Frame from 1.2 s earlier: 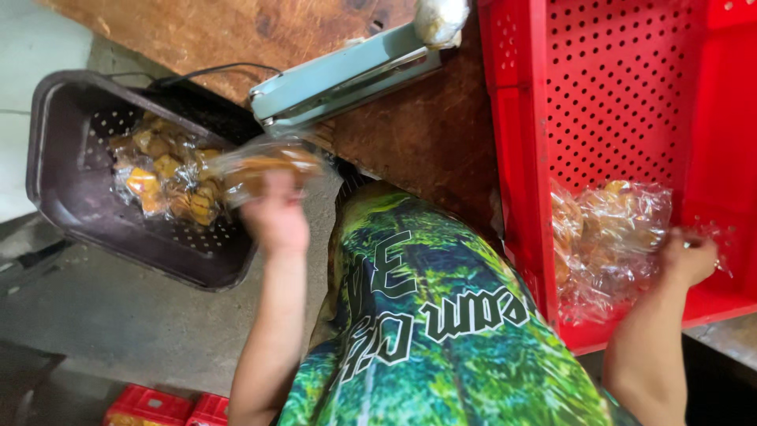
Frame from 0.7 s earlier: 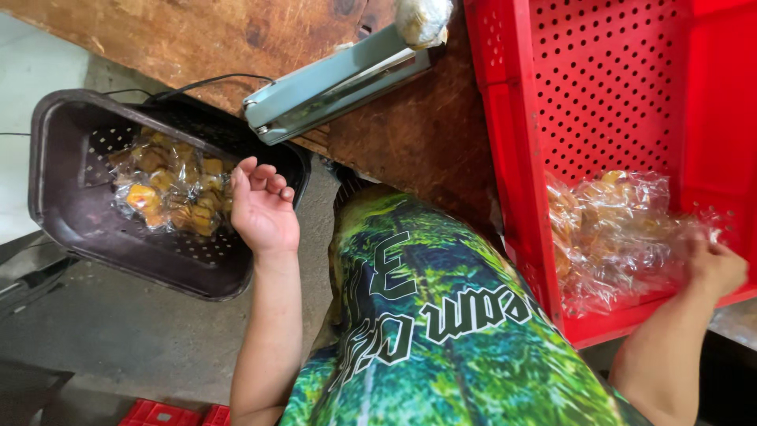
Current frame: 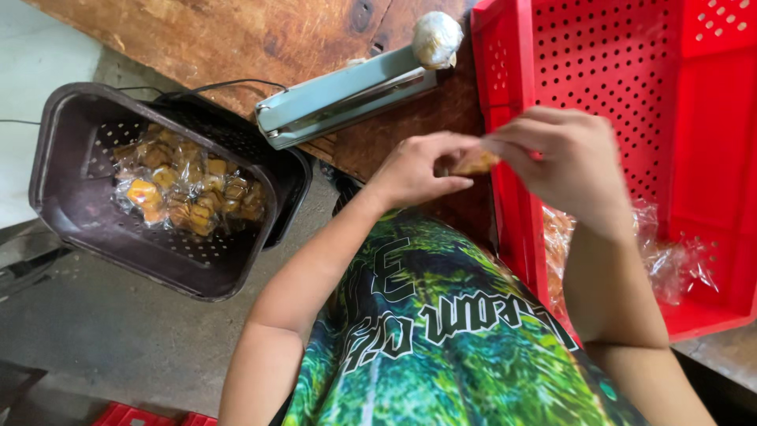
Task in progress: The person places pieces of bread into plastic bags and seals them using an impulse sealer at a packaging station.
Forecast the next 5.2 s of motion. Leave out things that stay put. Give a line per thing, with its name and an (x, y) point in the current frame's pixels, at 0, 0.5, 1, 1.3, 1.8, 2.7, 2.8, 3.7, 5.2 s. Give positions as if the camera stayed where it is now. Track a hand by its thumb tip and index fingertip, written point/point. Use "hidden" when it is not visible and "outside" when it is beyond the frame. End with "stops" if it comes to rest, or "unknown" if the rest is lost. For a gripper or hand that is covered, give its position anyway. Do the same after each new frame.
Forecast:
clear bag of bread: (471, 161) (419, 108) (381, 93) (382, 101) (381, 100) (178, 202) (182, 197) hidden hidden
clear bag of bread: hidden hidden hidden hidden hidden hidden (637, 267) (630, 156) (378, 98)
light blue impulse sealer: (352, 92) (352, 92) (361, 78) (361, 82) (361, 80) (358, 101) (358, 101) (358, 101) hidden
left hand: (471, 192)/(479, 139) (417, 112)/(413, 109) (376, 107)/(375, 105) (375, 109)/(375, 110) (378, 106)/(377, 107) (184, 225)/(198, 228) (179, 236)/(194, 231) (508, 208)/(504, 126) (373, 104)/(372, 104)

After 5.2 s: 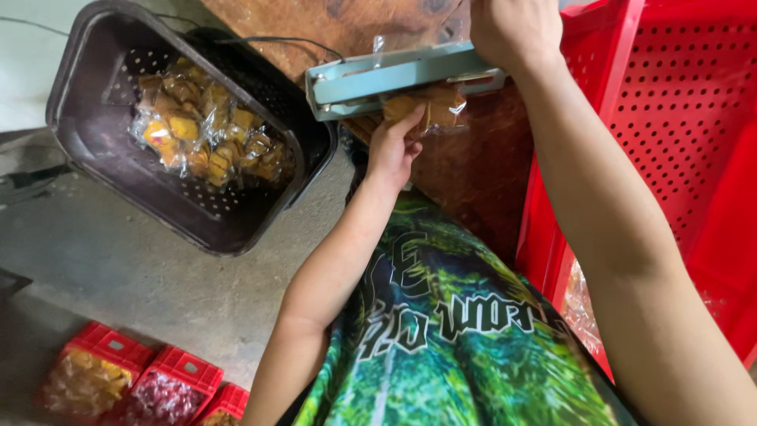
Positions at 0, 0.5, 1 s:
left hand: (417, 111)/(414, 108) (417, 113)/(415, 112) (434, 107)/(431, 112)

